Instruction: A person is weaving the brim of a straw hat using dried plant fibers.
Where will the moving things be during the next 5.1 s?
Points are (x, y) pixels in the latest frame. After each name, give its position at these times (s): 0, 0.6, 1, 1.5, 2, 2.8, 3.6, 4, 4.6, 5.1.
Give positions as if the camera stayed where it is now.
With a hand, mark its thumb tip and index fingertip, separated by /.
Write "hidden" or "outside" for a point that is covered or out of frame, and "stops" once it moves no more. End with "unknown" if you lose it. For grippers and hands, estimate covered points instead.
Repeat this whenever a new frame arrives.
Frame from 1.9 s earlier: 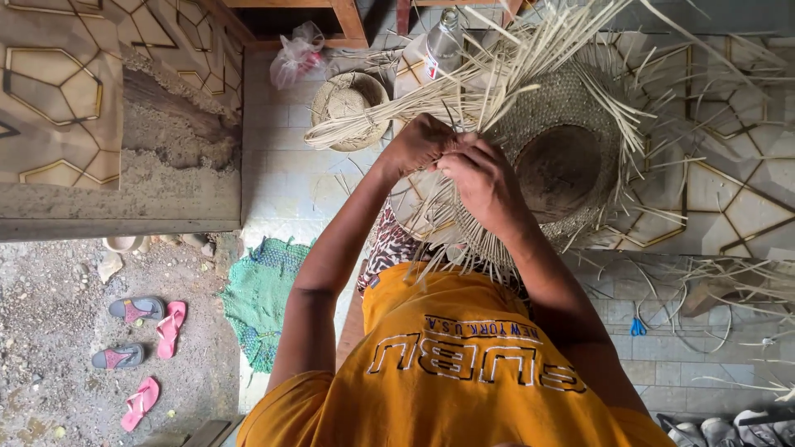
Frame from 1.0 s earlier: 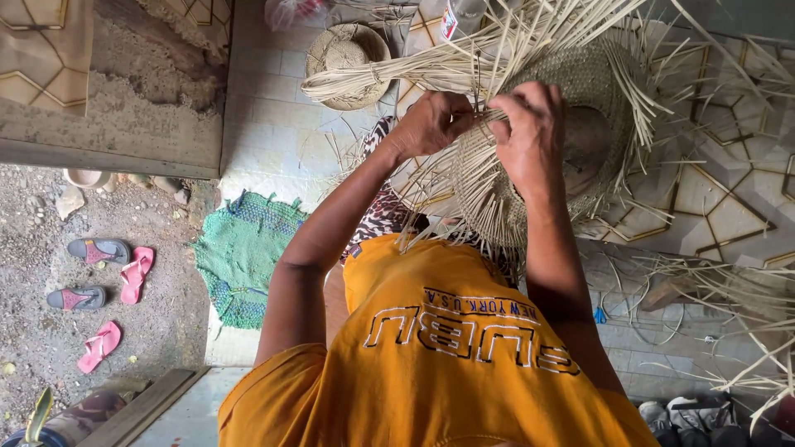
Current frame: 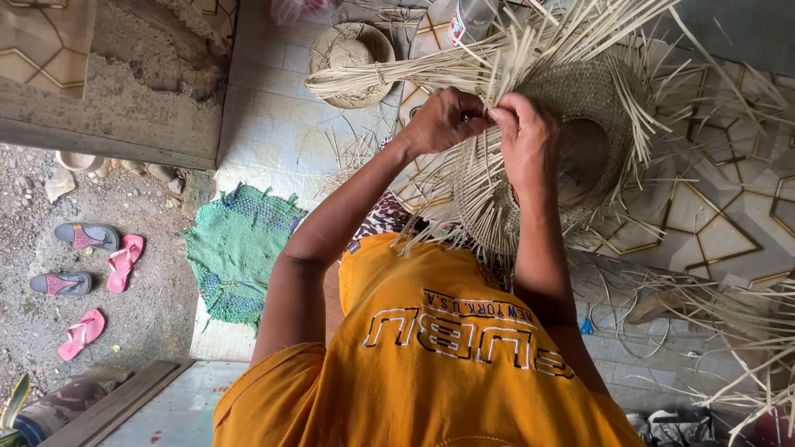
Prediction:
unfinished straw hat on wooden mold: (562, 147) (562, 148) (561, 149) (552, 161) (562, 160) (573, 156) (569, 156) (572, 152) (577, 145) (572, 145)
left hand: (486, 127)/(483, 131) (492, 123)/(467, 135) (495, 123)/(485, 130) (490, 133)/(490, 129) (496, 140)/(484, 145) (503, 134)/(489, 142) (506, 133)/(488, 150) (483, 175)/(469, 187) (481, 174)/(472, 189) (481, 169)/(477, 175)
right hand: (494, 110)/(496, 108) (587, 172)/(597, 160) (563, 192)/(586, 175) (560, 184)/(583, 175) (575, 174)/(606, 165) (573, 172)/(577, 186) (594, 165)/(582, 178) (590, 168)/(583, 185) (586, 171)/(581, 188) (586, 173)/(585, 182)

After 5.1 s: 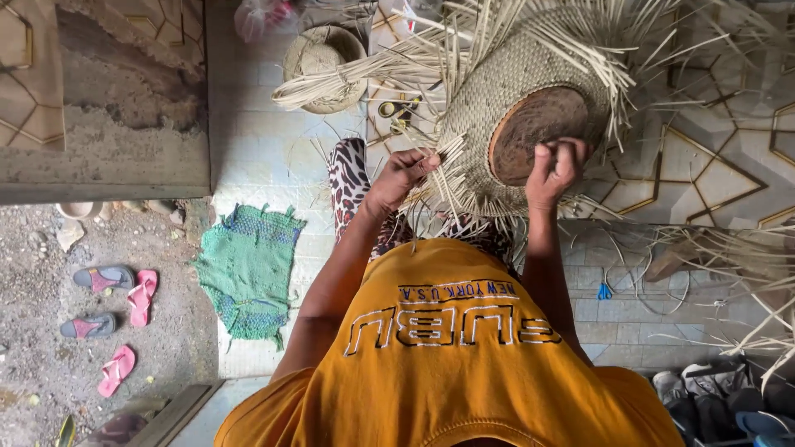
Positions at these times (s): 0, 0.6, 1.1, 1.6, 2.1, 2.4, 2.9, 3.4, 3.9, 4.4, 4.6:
unfinished straw hat on wooden mold: (528, 118) (516, 118) (512, 124) (504, 131) (513, 124) (521, 123) (520, 123) (522, 120) stops
left hand: (440, 158)/(437, 165) (437, 151)/(427, 147) (436, 157)/(428, 151) (425, 160)/(415, 180) (425, 169)/(425, 173) (423, 166)/(426, 172) (416, 167)/(421, 176) (413, 160)/(418, 170) (413, 155)/(420, 148) (421, 159)/(426, 171) (424, 158)/(426, 165)
right hand: (548, 144)/(551, 153) (444, 149)/(431, 143) (435, 153)/(427, 148) (405, 192)/(403, 196) (428, 184)/(428, 181) (429, 181)/(440, 178) (426, 179)/(437, 169) (437, 155)/(447, 156) (438, 141)/(447, 141) (462, 135)/(461, 141) (448, 162)/(442, 162)

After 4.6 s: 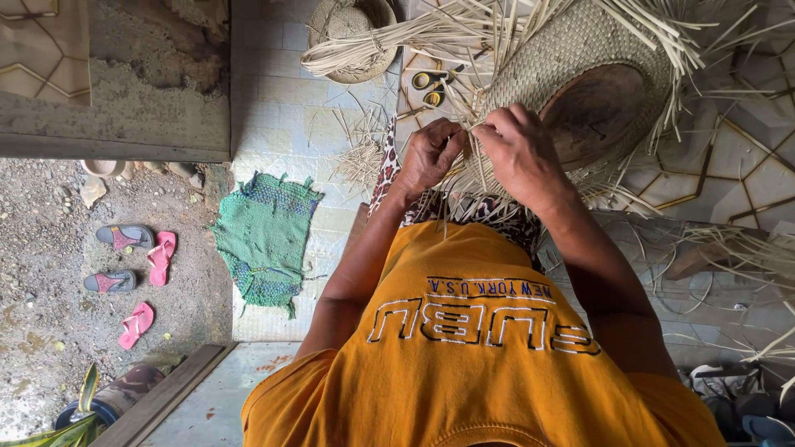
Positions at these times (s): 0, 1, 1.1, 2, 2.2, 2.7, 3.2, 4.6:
unfinished straw hat on wooden mold: (584, 94) (567, 95) stops
left hand: (467, 133)/(467, 140) (462, 134)/(462, 143) (468, 138)/(466, 141) (477, 129)/(468, 118) (464, 129)/(459, 120) (460, 126)/(465, 129) (461, 133)/(466, 135) (475, 124)/(468, 116)
right hand: (488, 139)/(482, 139) (475, 131)/(470, 134) (477, 127)/(471, 130) (484, 123)/(473, 115) (471, 130)/(465, 129) (462, 139)/(474, 140) (479, 129)/(473, 120) (491, 121)/(477, 118)

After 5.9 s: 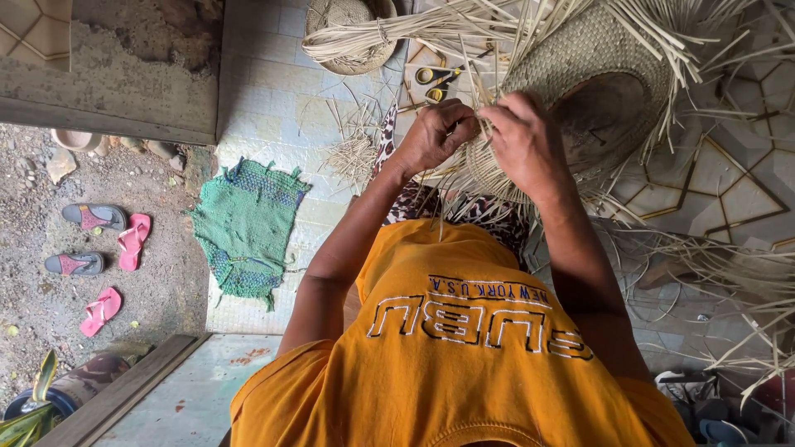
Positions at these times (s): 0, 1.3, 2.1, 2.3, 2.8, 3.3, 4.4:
left hand: (475, 124)/(477, 128) (486, 119)/(482, 104) (470, 116)/(477, 120) (473, 116)/(476, 120) (479, 120)/(480, 122) (486, 117)/(488, 123) (486, 111)/(488, 105)
right hand: (493, 126)/(484, 120) (501, 119)/(488, 117) (467, 135)/(485, 142) (479, 128)/(487, 133) (489, 120)/(479, 110) (486, 112)/(493, 97) (499, 107)/(494, 99)

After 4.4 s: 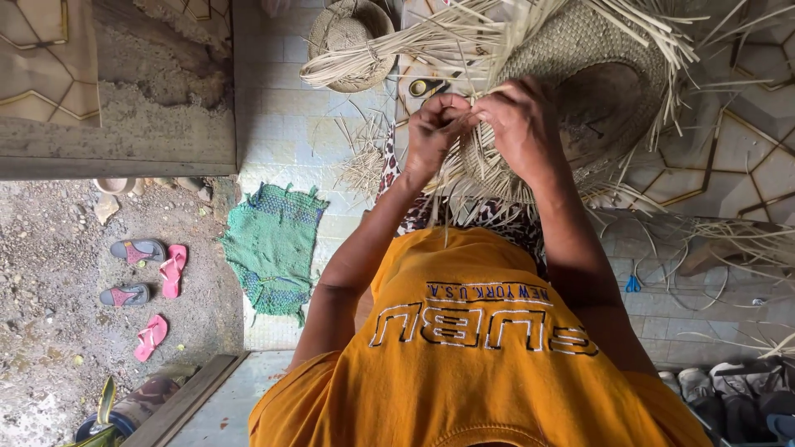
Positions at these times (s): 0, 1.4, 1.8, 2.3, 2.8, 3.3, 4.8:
left hand: (472, 118)/(473, 112) (475, 120)/(478, 121) (483, 119)/(481, 124) (486, 109)/(474, 117) (475, 108)/(471, 114) (464, 105)/(466, 116) (483, 108)/(477, 117)
right hand: (485, 112)/(479, 104) (483, 115)/(480, 109) (491, 113)/(484, 115) (492, 121)/(483, 122) (479, 109)/(482, 109) (475, 121)/(487, 129) (484, 99)/(490, 82)

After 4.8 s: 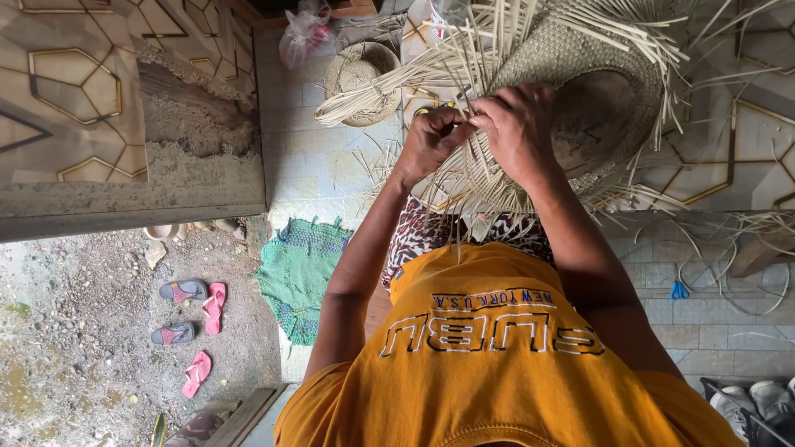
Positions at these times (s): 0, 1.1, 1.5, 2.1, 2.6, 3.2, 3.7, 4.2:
left hand: (475, 127)/(470, 136) (465, 119)/(468, 130) (460, 120)/(465, 127) (465, 124)/(472, 133) (470, 126)/(471, 131) (472, 121)/(470, 129) (473, 118)/(473, 126) (476, 117)/(473, 109)
right hand: (478, 118)/(480, 103) (462, 141)/(478, 139) (479, 115)/(494, 116) (480, 127)/(474, 128) (475, 115)/(474, 109) (477, 113)/(478, 107) (483, 121)/(481, 123) (485, 112)/(477, 112)

